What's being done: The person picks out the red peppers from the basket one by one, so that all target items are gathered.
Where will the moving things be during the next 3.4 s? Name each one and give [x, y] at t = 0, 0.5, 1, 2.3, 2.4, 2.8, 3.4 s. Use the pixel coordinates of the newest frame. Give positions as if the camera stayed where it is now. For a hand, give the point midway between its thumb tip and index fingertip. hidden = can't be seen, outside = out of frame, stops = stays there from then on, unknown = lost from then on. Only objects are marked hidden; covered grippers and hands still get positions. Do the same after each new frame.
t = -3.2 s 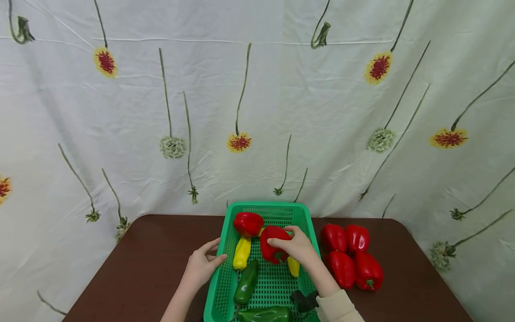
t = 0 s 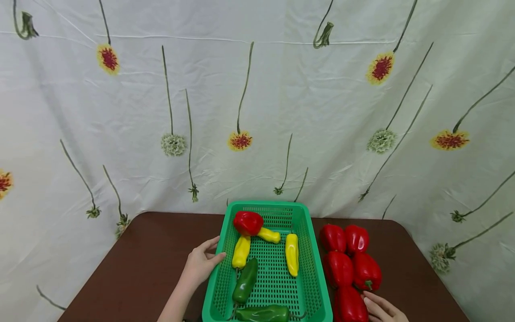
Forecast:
right hand: [352, 290] [339, 253] [298, 221] [240, 220] [240, 221] [238, 223] [242, 215]

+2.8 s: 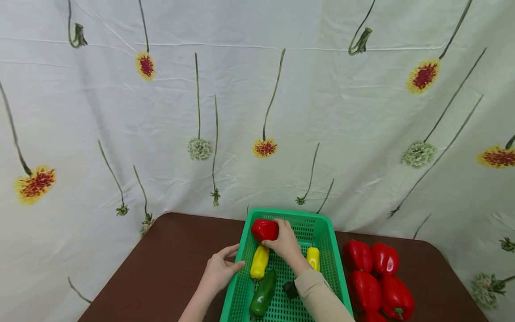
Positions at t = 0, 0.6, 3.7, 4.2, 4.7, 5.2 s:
red bell pepper: [265, 231] [270, 224] hidden outside stops

